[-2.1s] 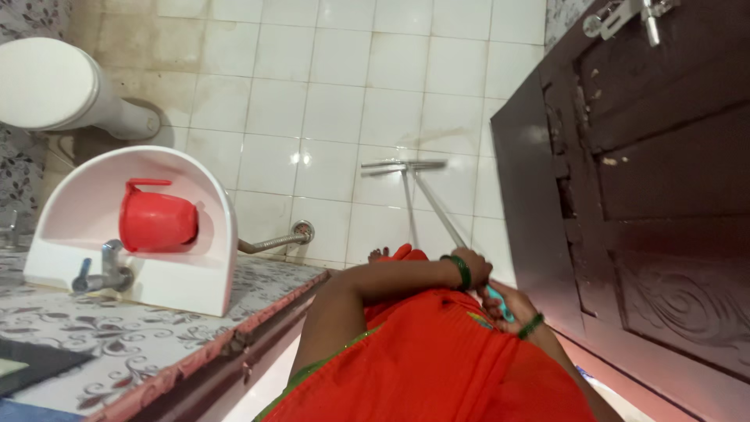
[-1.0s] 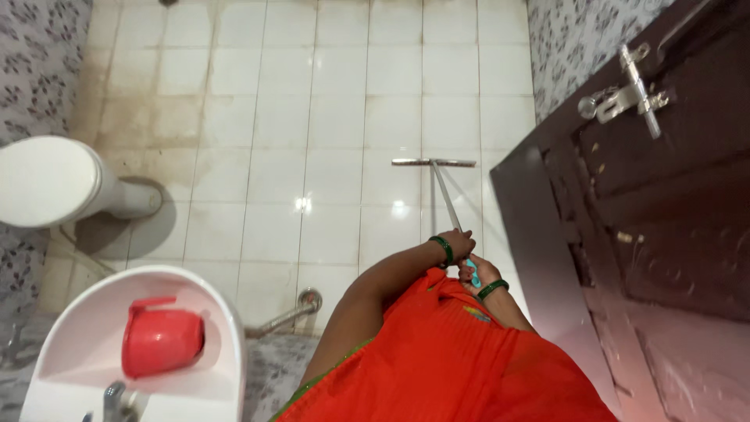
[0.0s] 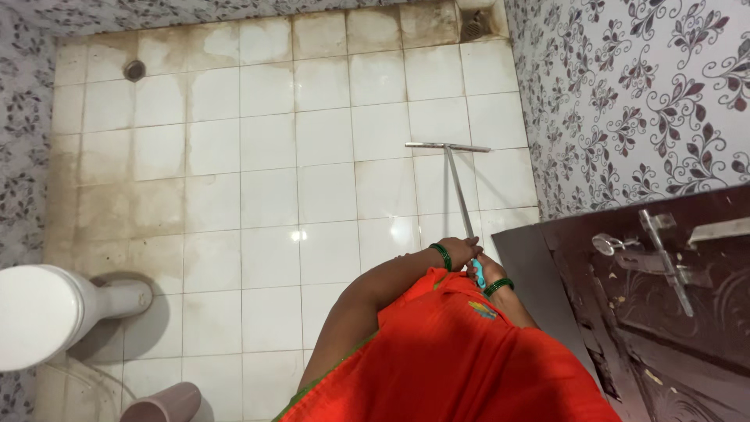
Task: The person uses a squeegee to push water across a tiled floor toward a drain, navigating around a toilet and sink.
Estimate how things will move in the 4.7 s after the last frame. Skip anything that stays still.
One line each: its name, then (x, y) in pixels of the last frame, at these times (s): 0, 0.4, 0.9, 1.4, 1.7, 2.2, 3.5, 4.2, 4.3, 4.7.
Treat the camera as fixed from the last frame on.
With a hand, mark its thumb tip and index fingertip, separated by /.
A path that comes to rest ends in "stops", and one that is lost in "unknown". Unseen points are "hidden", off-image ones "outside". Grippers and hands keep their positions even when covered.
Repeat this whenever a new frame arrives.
metal floor squeegee with teal grip: (456, 183) (457, 120) (451, 22) (438, 66) (411, 72) (381, 92) (454, 137) (446, 209) (446, 230) (450, 298)
left hand: (462, 274)/(481, 250) (459, 210)/(481, 188) (453, 99)/(468, 82) (476, 138)/(481, 138) (447, 142)/(455, 137) (420, 159)/(422, 150) (470, 218)/(476, 203) (491, 302)/(493, 287) (500, 325)/(501, 307) (524, 390)/(526, 373)
right hand: (476, 250)/(468, 258) (474, 190)/(464, 195) (469, 73)/(468, 80) (476, 127)/(469, 126) (452, 127)/(446, 137) (423, 154)/(417, 155) (477, 203)/(472, 200) (494, 303)/(489, 292) (505, 325)/(498, 311) (538, 394)/(526, 377)

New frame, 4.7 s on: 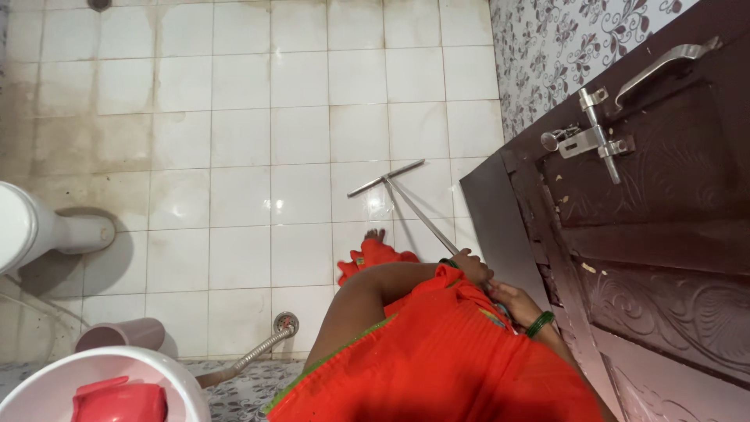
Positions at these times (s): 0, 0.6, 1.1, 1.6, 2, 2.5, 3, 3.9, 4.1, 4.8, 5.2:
metal floor squeegee with teal grip: (417, 212) (335, 140) (337, 167) (400, 247) (351, 269) (232, 275) (282, 292) (318, 330) (272, 332) (292, 349) (389, 368)
left hand: (481, 291)/(484, 278) (390, 201)/(390, 192) (406, 230)/(402, 215) (486, 305)/(487, 293) (449, 307)/(444, 299) (302, 286)/(298, 277) (378, 314)/(368, 302) (405, 344)/(398, 333) (357, 340)/(348, 330) (392, 361)/(377, 343) (485, 418)/(475, 392)
right hand: (492, 291)/(483, 281) (391, 203)/(389, 197) (407, 231)/(403, 224) (491, 304)/(482, 292) (449, 311)/(438, 299) (302, 285)/(298, 284) (378, 311)/(372, 302) (408, 347)/(400, 337) (356, 339)/(352, 332) (395, 365)/(385, 354) (500, 420)/(486, 407)

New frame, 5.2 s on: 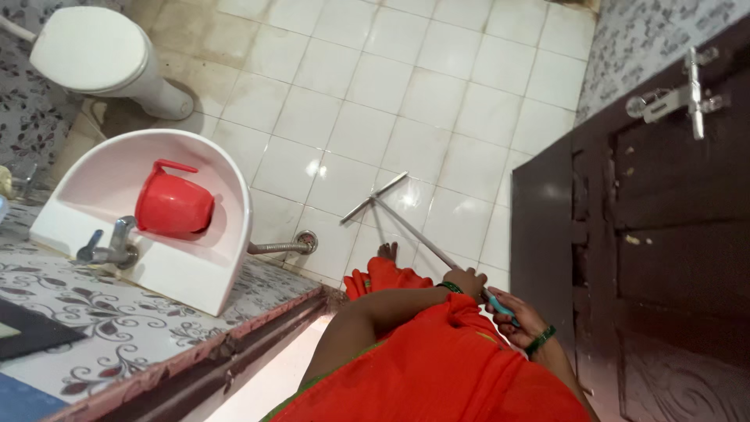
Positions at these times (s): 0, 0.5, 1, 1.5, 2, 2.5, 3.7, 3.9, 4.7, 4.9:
metal floor squeegee with teal grip: (412, 232) (472, 179) (482, 139) (494, 234) (503, 271) (499, 280) (431, 399) (432, 401) (428, 309) (428, 330)
left hand: (483, 300)/(480, 281) (492, 262)/(498, 247) (483, 210)/(490, 199) (515, 336)/(522, 319) (512, 357)/(517, 347) (509, 381)/(512, 369) outside outside (433, 395)/(441, 370) outside/(447, 414)
right hand: (501, 296)/(489, 289) (497, 269)/(496, 253) (487, 209)/(487, 201) (524, 339)/(521, 321) (517, 366)/(519, 345) (520, 400)/(516, 376) outside outside (430, 391)/(436, 372) outside/(438, 416)

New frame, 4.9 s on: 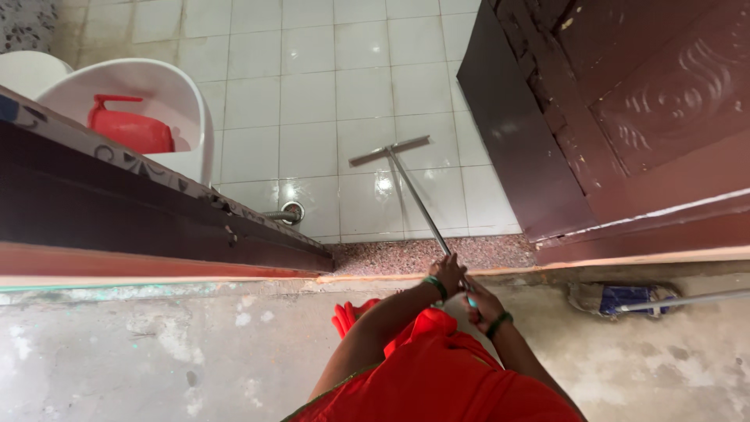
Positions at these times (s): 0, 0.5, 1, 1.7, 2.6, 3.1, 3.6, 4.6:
metal floor squeegee with teal grip: (415, 196) (472, 260) (477, 234) (467, 182) (436, 239) (349, 205) (370, 208) (345, 184)
left hand: (471, 292)/(469, 266) (530, 375)/(531, 347) (521, 335)/(523, 314) (513, 269)/(513, 250) (528, 322)/(523, 310) (412, 246)/(407, 234) (453, 257)/(443, 242) (428, 223)/(420, 210)
right hand: (464, 288)/(461, 273) (536, 370)/(528, 350) (525, 336)/(519, 317) (513, 266)/(508, 253) (537, 331)/(523, 312) (411, 249)/(405, 238) (452, 255)/(444, 243) (432, 219)/(420, 209)

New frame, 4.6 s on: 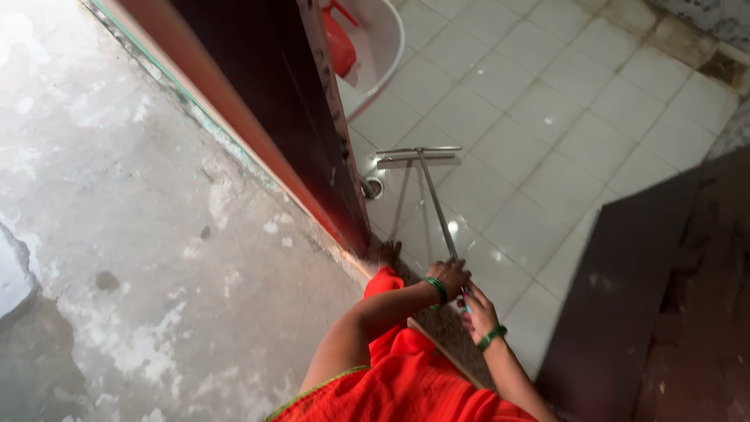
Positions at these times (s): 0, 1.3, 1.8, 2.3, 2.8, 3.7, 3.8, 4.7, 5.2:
metal floor squeegee with teal grip: (435, 200) (454, 279) (475, 186) (485, 181) (474, 294) (527, 177) (525, 184) (498, 321) (564, 269)
left hand: (461, 294)/(465, 278) (459, 410)/(467, 399) (466, 291)/(480, 271) (475, 270)/(490, 259) (469, 421)/(475, 415) (496, 257)/(518, 244) (495, 264)/(517, 252) outside (524, 349)/(542, 340)
right hand: (467, 295)/(466, 278) (454, 398)/(452, 383) (474, 276)/(465, 278) (483, 260)/(477, 261) (467, 407)/(459, 418) (509, 242)/(507, 247) (506, 251)/(503, 256) outside (537, 342)/(533, 337)

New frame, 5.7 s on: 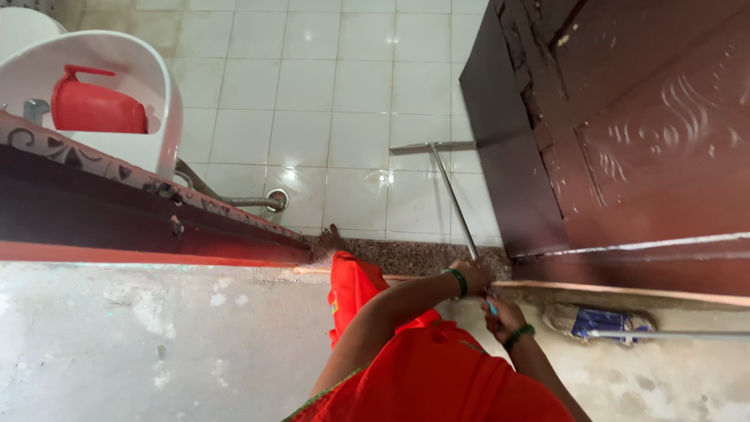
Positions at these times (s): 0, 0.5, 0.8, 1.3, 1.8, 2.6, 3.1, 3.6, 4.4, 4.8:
metal floor squeegee with teal grip: (451, 195) (444, 265) (404, 237) (316, 135) (349, 205) (328, 212) (253, 182) (355, 218) (356, 199) (325, 146)
left hand: (487, 299)/(491, 280) (514, 384)/(515, 363) (476, 342)/(476, 324) (359, 199)/(361, 182) (419, 267)/(415, 255) (404, 265)/(406, 258) (321, 212)/(319, 207) (426, 278)/(426, 260) (417, 245)/(415, 228) (377, 186)/(378, 180)
right hand: (490, 295)/(484, 292) (521, 386)/(513, 366) (481, 337)/(473, 325) (357, 198)/(358, 186) (414, 291)/(407, 270) (406, 284)/(401, 278) (321, 227)/(317, 222) (428, 298)/(425, 292) (401, 259)/(401, 254) (359, 192)/(362, 190)

